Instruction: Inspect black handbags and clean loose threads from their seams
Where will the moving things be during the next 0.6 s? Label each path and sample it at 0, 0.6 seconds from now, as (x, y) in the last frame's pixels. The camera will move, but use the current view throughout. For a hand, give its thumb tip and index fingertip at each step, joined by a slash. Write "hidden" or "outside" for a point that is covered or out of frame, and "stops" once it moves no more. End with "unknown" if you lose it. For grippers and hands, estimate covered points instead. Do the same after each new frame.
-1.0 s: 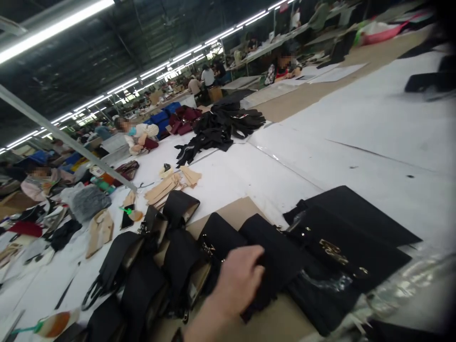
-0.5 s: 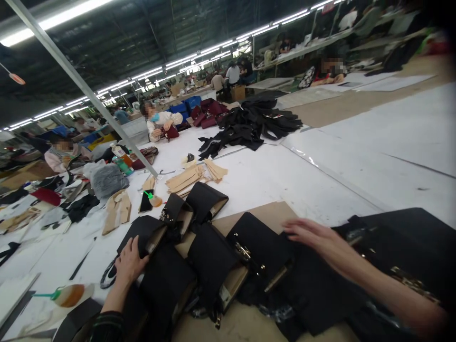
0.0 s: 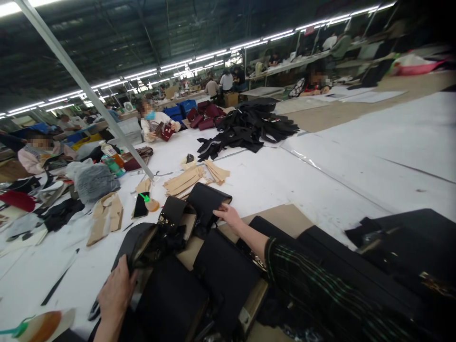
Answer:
black handbag with gold hardware: (138, 251) (173, 206)
black handbag with gold clasp: (175, 219) (186, 229)
left hand: (133, 267)/(126, 257) (171, 225)/(163, 218)
right hand: (213, 212)/(215, 207) (197, 215)/(196, 212)

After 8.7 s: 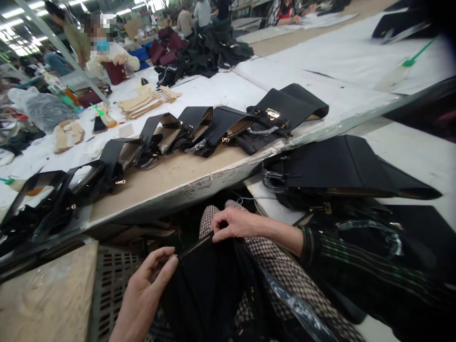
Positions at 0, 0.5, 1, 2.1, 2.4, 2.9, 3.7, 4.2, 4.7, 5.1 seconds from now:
black handbag with gold hardware: (207, 290) (211, 291) (214, 293) (222, 300) (233, 294) (244, 298) (243, 276) (254, 277) (259, 277) (272, 281)
left hand: (175, 261)/(174, 254) (189, 269)/(187, 267) (194, 265)/(189, 275) (226, 258)/(214, 253) (225, 258)/(214, 252) (196, 292)/(212, 280) (222, 259)/(227, 241) (241, 254)/(232, 256) (236, 263)/(239, 259) (255, 263)/(257, 270)
right hand: (215, 241)/(219, 238) (220, 240)/(220, 239) (221, 242)/(222, 241) (223, 248)/(222, 238) (251, 277)/(238, 235) (296, 269)/(258, 228) (268, 251)/(254, 249) (272, 254)/(255, 244) (276, 267)/(257, 239) (281, 268)/(276, 251)

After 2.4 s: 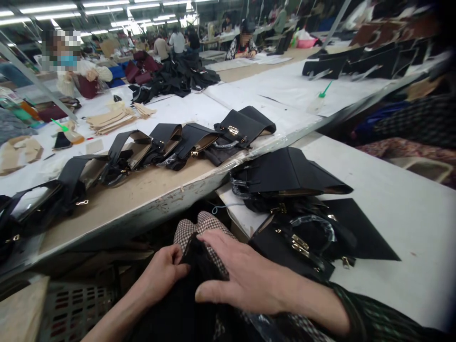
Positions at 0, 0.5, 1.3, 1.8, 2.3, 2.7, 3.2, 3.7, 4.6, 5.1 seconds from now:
black handbag with gold hardware: (191, 302) (200, 303) (203, 282) (213, 281) (218, 280) (226, 282) (228, 288) (225, 283) (213, 279) (212, 275)
left hand: (190, 268)/(179, 264) (152, 307)/(171, 292) (183, 269)/(191, 250) (202, 260)/(195, 264) (199, 271)/(202, 267) (213, 267)/(216, 274) (218, 256)/(219, 258) (215, 256)/(208, 265) (192, 249)/(193, 259) (201, 244)/(195, 252)
right hand: (202, 280)/(196, 242) (246, 265)/(217, 233) (224, 253)/(216, 254) (227, 256)/(217, 249) (231, 267)/(217, 244) (234, 267)/(231, 251) (237, 267)/(240, 262) (241, 262)/(235, 258) (238, 257)/(223, 239) (232, 245)/(221, 244)

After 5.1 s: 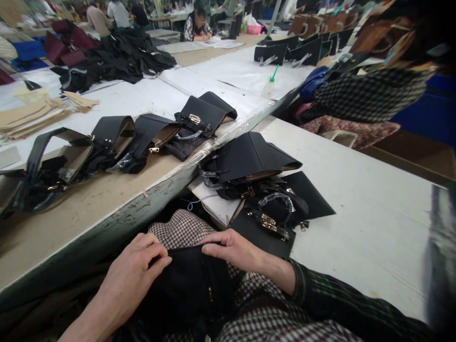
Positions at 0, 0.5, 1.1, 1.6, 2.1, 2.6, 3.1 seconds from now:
black handbag with gold hardware: (187, 290) (188, 289) (190, 302) (192, 304) (177, 311) (178, 316) (187, 300)
left hand: (172, 256)/(166, 268) (171, 254)/(161, 266) (174, 259)/(161, 270) (173, 264)/(161, 275) (141, 279)/(133, 293) (142, 278)/(130, 293) (138, 300)/(142, 289)
right hand: (205, 249)/(194, 249) (203, 248)/(199, 251) (186, 257)/(196, 261) (205, 268)/(191, 274) (172, 278)/(168, 279) (163, 287)/(162, 288) (159, 275)/(166, 270)

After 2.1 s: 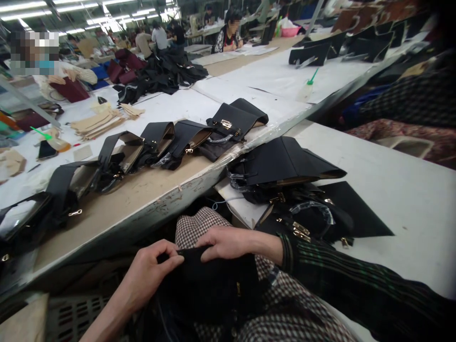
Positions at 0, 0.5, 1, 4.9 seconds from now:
black handbag with gold hardware: (210, 290) (212, 293) (221, 281) (191, 307)
left hand: (181, 256)/(175, 266) (181, 255)/(173, 265) (181, 269)/(183, 263) (161, 327)/(166, 321)
right hand: (206, 262)/(202, 262) (200, 266)/(197, 267) (197, 254)/(202, 252) (185, 253)/(189, 250)

